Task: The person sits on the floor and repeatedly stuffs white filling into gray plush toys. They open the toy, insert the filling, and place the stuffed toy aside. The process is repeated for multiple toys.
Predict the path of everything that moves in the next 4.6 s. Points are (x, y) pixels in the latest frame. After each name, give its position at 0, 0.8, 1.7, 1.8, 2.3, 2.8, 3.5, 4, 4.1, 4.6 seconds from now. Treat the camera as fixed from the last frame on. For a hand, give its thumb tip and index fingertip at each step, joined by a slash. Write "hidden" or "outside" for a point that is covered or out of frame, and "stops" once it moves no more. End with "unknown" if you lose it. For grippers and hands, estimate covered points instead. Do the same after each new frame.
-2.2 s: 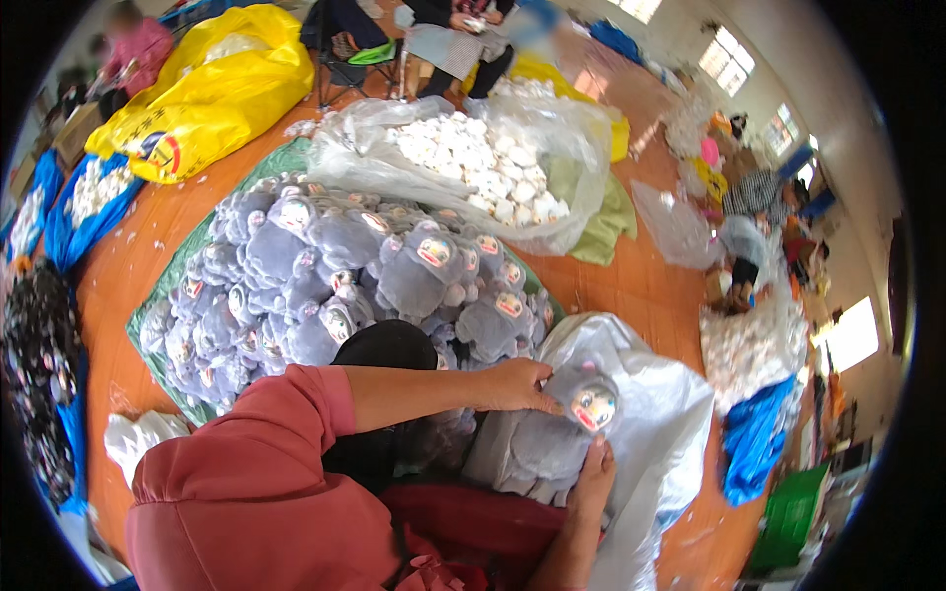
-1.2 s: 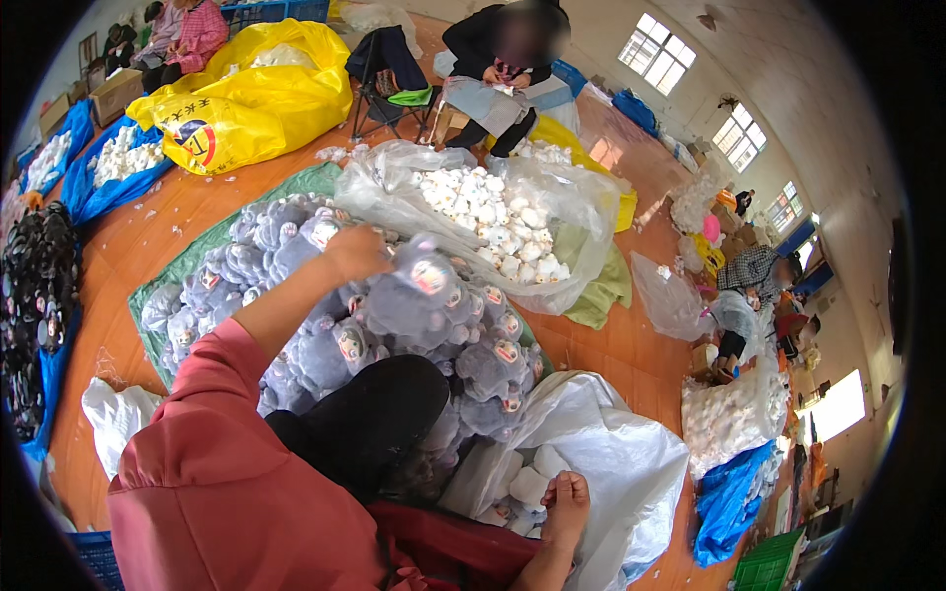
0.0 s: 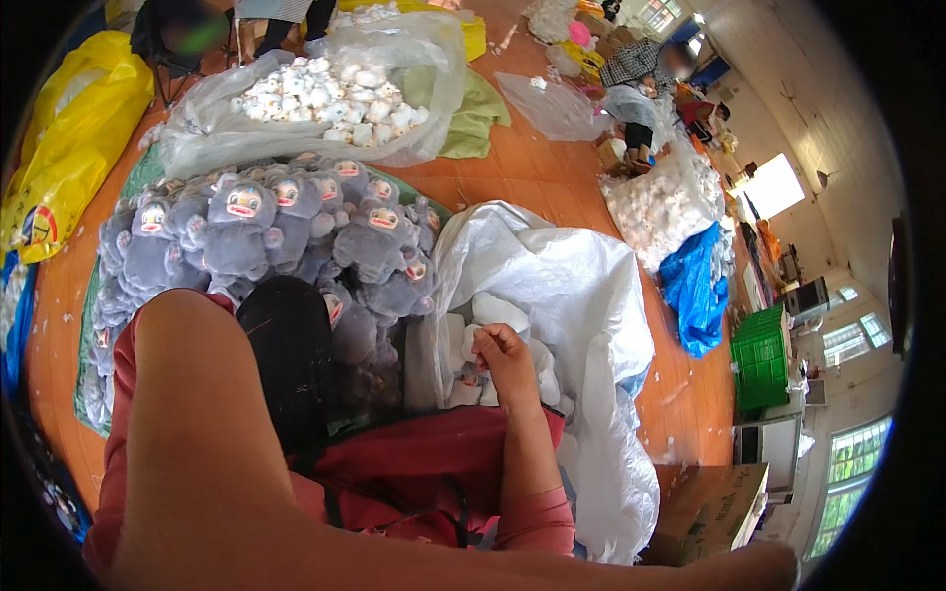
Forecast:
right hand: (478, 335)/(476, 340) (475, 333)/(471, 337) (479, 333)/(474, 339) (479, 333)/(475, 338) (476, 333)/(472, 338) (475, 331)/(470, 335) (496, 290)/(490, 295) (461, 249)/(455, 253) (480, 246)/(471, 250) (507, 404)/(504, 405)

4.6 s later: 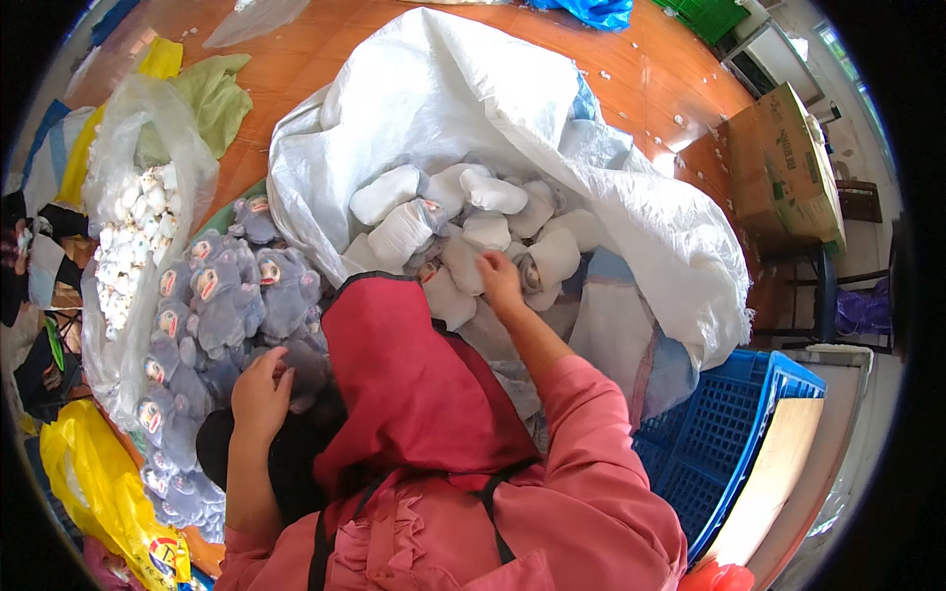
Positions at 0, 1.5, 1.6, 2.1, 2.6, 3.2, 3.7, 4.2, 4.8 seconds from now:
gray plush toy with white inner padding: hidden (532, 216) (532, 216) (532, 221) (543, 233) (324, 322) (276, 348) (298, 327) (268, 361)
left hand: (290, 374)/(283, 354) (305, 383)/(299, 357) (307, 381)/(300, 354) (314, 385)/(308, 356) (312, 380)/(306, 351) (253, 358)/(256, 315) (274, 376)/(247, 331) (278, 345)/(247, 334) (268, 344)/(245, 330)
right hand: (473, 256)/(475, 256) (541, 214)/(564, 195) (541, 210)/(562, 185) (537, 220)/(559, 208) (558, 235)/(580, 218) (372, 302)/(352, 234) (279, 315)/(258, 276) (290, 262)/(273, 281) (274, 376)/(266, 316)

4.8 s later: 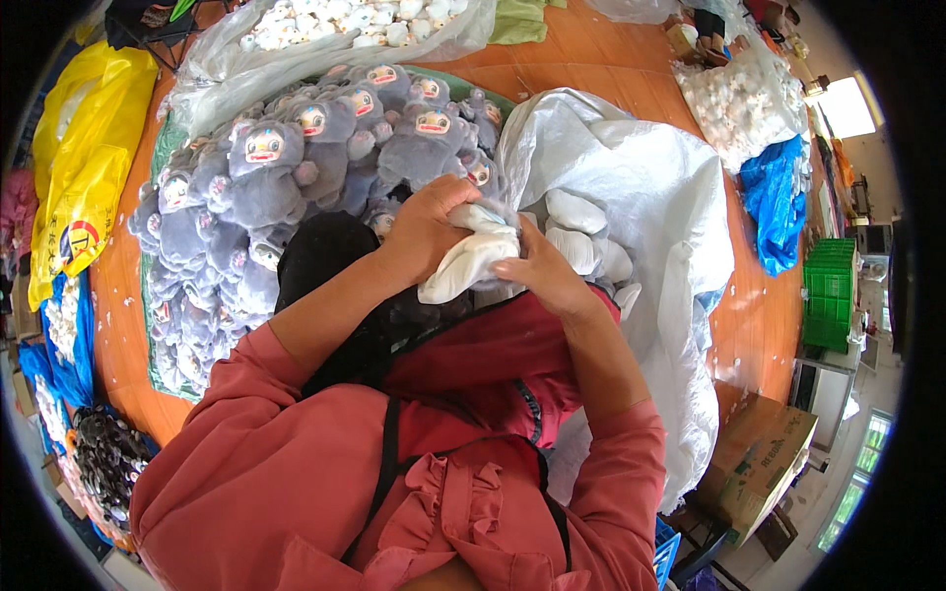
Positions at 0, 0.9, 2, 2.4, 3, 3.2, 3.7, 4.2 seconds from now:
gray plush toy with white inner padding: (476, 248) (491, 236) (487, 246) (504, 235) (502, 235) (498, 231) (512, 228) (489, 208)
left hand: (482, 235)/(477, 207) (498, 251)/(505, 199) (481, 264)/(503, 213) (488, 269)/(514, 226) (485, 254)/(503, 214) (488, 255)/(502, 208) (507, 265)/(499, 187) (486, 228)/(494, 177)
right hand: (487, 268)/(491, 213) (497, 228)/(511, 207) (488, 254)/(504, 210) (498, 240)/(513, 209) (494, 233)/(506, 204) (493, 229)/(508, 205) (518, 222)/(529, 202) (502, 214)/(514, 195)

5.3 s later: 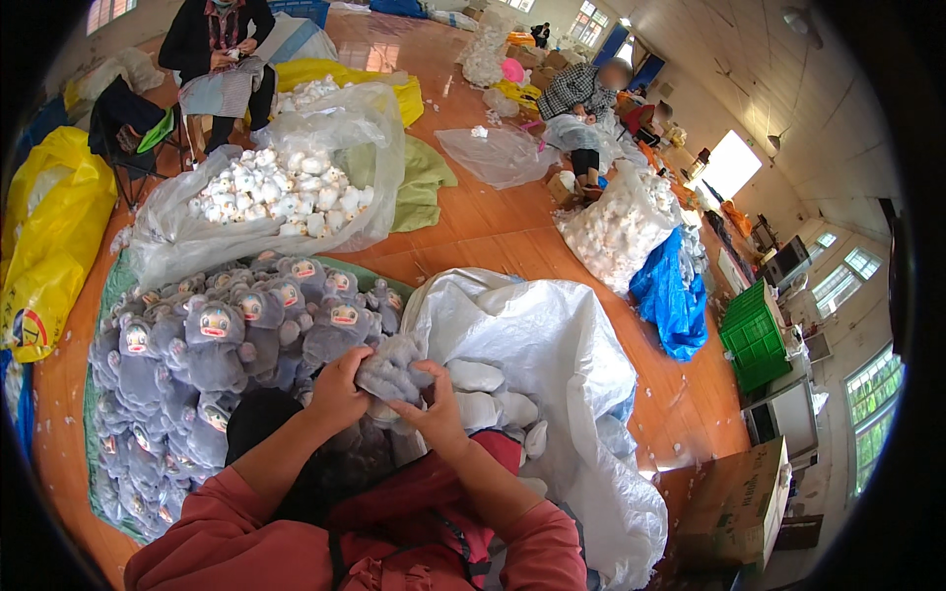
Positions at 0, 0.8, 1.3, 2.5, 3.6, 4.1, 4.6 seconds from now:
gray plush toy with white inner padding: (393, 375) (361, 382) (371, 386) (401, 412) (384, 404) stops
left hand: (378, 385)/(370, 355) (342, 359)/(329, 346) (349, 375)/(348, 365) (376, 390)/(380, 353) (371, 398)/(372, 369) (370, 397)/(375, 376) (363, 395)/(366, 382)
right hand: (393, 402)/(413, 368) (403, 425)/(405, 411) (429, 402)/(427, 396) (445, 386)/(448, 387) (404, 411)/(409, 396) (407, 413)/(411, 404) (400, 414)/(392, 398)

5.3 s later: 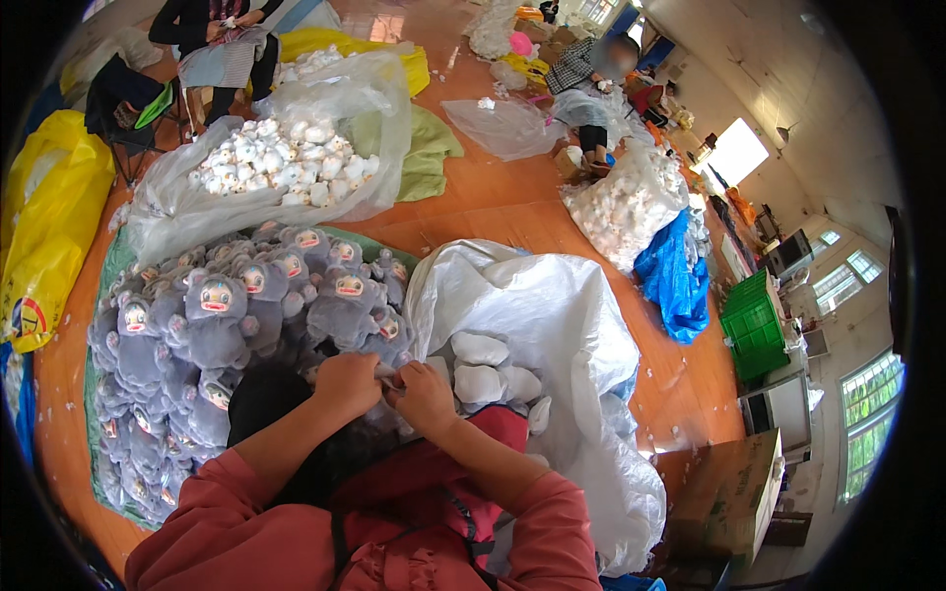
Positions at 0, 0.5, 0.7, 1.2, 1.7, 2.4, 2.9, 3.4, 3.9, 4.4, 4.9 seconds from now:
gray plush toy with white inner padding: (384, 396) (384, 396) (384, 398) (381, 396) (388, 379) (391, 377) (387, 377) (392, 375) (399, 380) (402, 382) (409, 404)
left hand: (377, 382)/(371, 372) (369, 380)/(368, 366) (369, 381)/(367, 365) (369, 380)/(367, 363) (369, 366)/(375, 346) (375, 367)/(378, 345) (376, 370)/(379, 348) (372, 374)/(375, 352) (396, 376)/(396, 365) (398, 379)/(403, 370) (401, 386)/(400, 375)
right hand: (391, 391)/(401, 384) (388, 385)/(394, 383) (390, 387)/(393, 385) (390, 391)/(391, 387) (406, 380)/(405, 371) (405, 383)/(403, 374) (401, 388)/(400, 380) (415, 381)/(418, 372) (420, 380)/(419, 371) (418, 383)/(419, 377) (414, 394)/(415, 377)

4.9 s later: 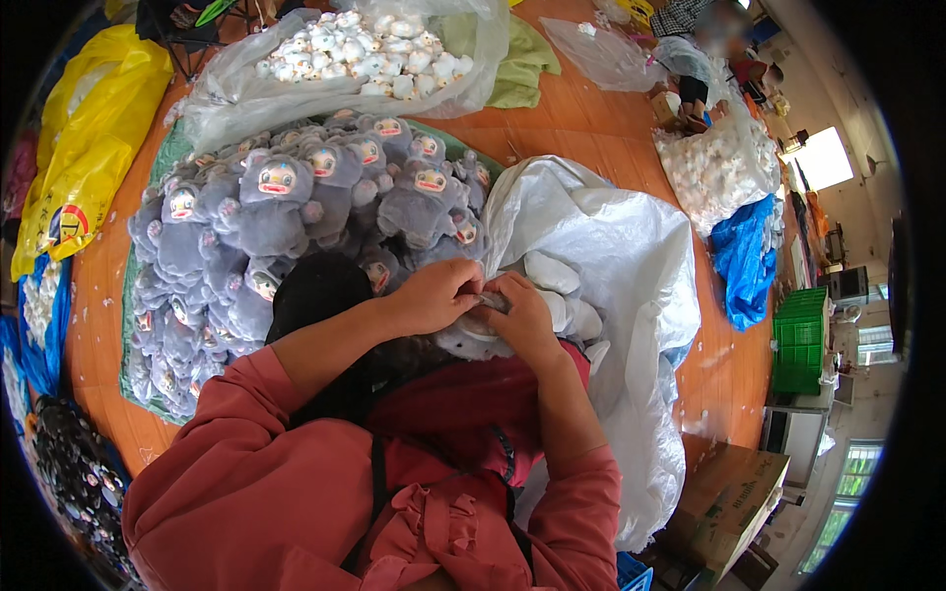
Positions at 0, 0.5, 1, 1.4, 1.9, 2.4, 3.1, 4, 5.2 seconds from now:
gray plush toy with white inner padding: (476, 319) (472, 309) (486, 305) (493, 302) (492, 283) (492, 273) (487, 271) (495, 244) (466, 239)
left hand: (472, 298)/(473, 286) (462, 282)/(468, 277) (466, 331)/(480, 292) (463, 296)/(474, 284) (456, 272)/(461, 251) (456, 261)/(452, 222) (464, 286)/(459, 259) (458, 261)/(453, 239) (449, 266)/(444, 240)
right hand: (484, 309)/(489, 291) (486, 303)/(491, 283) (504, 295)/(511, 276) (513, 293)/(516, 272) (487, 323)/(514, 252) (505, 294)/(517, 254) (546, 256)/(520, 247) (525, 284)/(497, 275) (483, 308)/(483, 316)

